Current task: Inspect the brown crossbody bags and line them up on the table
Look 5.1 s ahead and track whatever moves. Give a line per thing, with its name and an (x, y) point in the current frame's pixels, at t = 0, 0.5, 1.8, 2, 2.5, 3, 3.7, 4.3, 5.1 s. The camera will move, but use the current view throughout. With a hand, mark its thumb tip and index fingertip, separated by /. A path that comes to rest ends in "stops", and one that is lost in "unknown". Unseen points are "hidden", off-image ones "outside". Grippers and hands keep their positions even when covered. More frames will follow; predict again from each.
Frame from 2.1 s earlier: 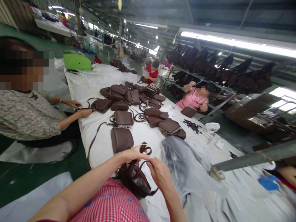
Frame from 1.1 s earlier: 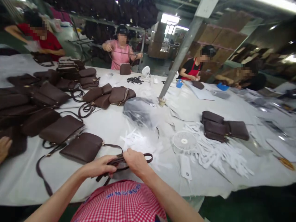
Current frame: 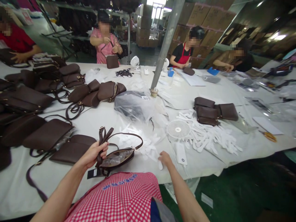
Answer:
brown crossbody bag: (117, 160) (115, 159) (104, 169) (106, 167) (106, 171) (107, 169) (108, 167) (108, 169) (105, 167)
white paper strip: (160, 164) (155, 152) (110, 157) (112, 154) (116, 167) (116, 163) (119, 165) (116, 165) (108, 152)
left hand: (110, 143)/(106, 146) (108, 142)/(107, 144) (106, 153)/(109, 149) (107, 153)/(108, 153) (112, 159)/(113, 157) (110, 148)/(114, 144) (111, 152)/(109, 138) (114, 152)/(114, 137) (105, 144)/(108, 146)
right hand: (157, 154)/(159, 155) (150, 151)/(153, 152) (110, 161)/(116, 164) (111, 154)/(115, 157) (106, 152)/(110, 150) (113, 143)/(114, 147) (109, 159)/(108, 153) (110, 145)/(112, 153) (106, 154)/(109, 152)

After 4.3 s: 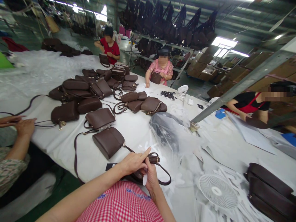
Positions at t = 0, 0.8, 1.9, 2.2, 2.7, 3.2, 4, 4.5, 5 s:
brown crossbody bag: (136, 176) (135, 174) (139, 177) (138, 178) (139, 178) (141, 175) (139, 173) (142, 172) (143, 172)
white paper strip: (145, 179) (142, 161) (144, 159) (143, 162) (144, 161) (144, 160) (146, 153) (149, 160) (150, 159)
left hand: (146, 165)/(150, 150) (143, 152)/(143, 155) (140, 156)/(143, 156) (141, 157)/(142, 158) (141, 159)/(144, 161) (141, 159)/(144, 160) (147, 156)/(143, 158) (142, 170)/(143, 171) (141, 177)/(138, 179)
right hand: (147, 157)/(143, 164) (140, 162)/(141, 161) (145, 161)/(144, 159) (143, 160)/(143, 163) (147, 158)/(147, 158) (150, 154)/(149, 156) (143, 152)/(148, 137) (144, 162)/(146, 162) (146, 160)/(144, 157)

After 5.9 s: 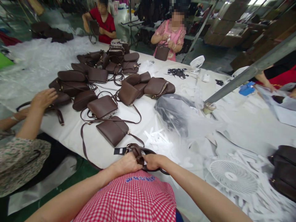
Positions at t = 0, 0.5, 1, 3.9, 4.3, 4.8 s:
left hand: (141, 164)/(138, 168) (144, 154)/(142, 156) (144, 148)/(142, 149) (136, 162)/(136, 164) (134, 163)/(136, 165) (135, 164)/(134, 166)
right hand: (147, 169)/(140, 161) (147, 171)/(141, 157) (148, 172)/(142, 158) (140, 161)/(140, 157) (143, 158)/(141, 152) (140, 159)/(140, 159)

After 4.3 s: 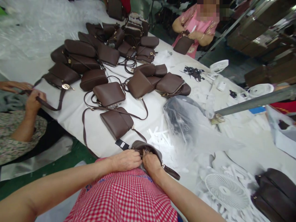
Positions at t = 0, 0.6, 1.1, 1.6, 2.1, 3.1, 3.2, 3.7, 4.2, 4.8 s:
brown crossbody bag: (146, 155) (145, 156) (147, 155) (151, 157) (152, 161) (150, 158) (150, 158) (149, 159) stops
left hand: (140, 165)/(140, 166) (140, 165)/(139, 167) (142, 161)/(141, 162) (151, 174)/(153, 168) (158, 161)/(160, 161) (149, 154)/(148, 154) (148, 154)/(147, 153) (148, 148)/(147, 147) (157, 178)/(160, 174) (155, 182)/(156, 178)
right hand: (146, 158)/(143, 151) (142, 158)/(142, 158) (146, 156)/(145, 156) (171, 176)/(170, 170) (164, 171)/(161, 165) (159, 166)/(158, 152) (160, 166)/(158, 152) (158, 165)/(160, 153) (164, 168)/(163, 164) (166, 170)/(166, 166)

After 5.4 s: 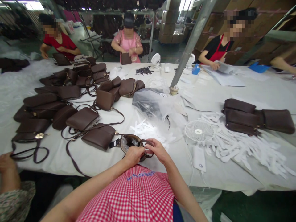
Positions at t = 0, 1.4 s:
left hand: (142, 153)/(143, 154) (134, 139)/(133, 140)

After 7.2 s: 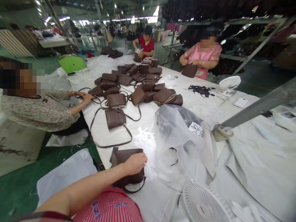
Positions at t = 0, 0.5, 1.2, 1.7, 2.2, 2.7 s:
brown crossbody bag: (127, 168) (128, 163) (123, 145) (123, 141) (119, 135) (122, 138)
left hand: (142, 164)/(144, 163) (118, 155)/(122, 150) (115, 134)/(118, 134) (118, 142)/(121, 141) (120, 132)/(121, 134) (115, 140)/(127, 133)

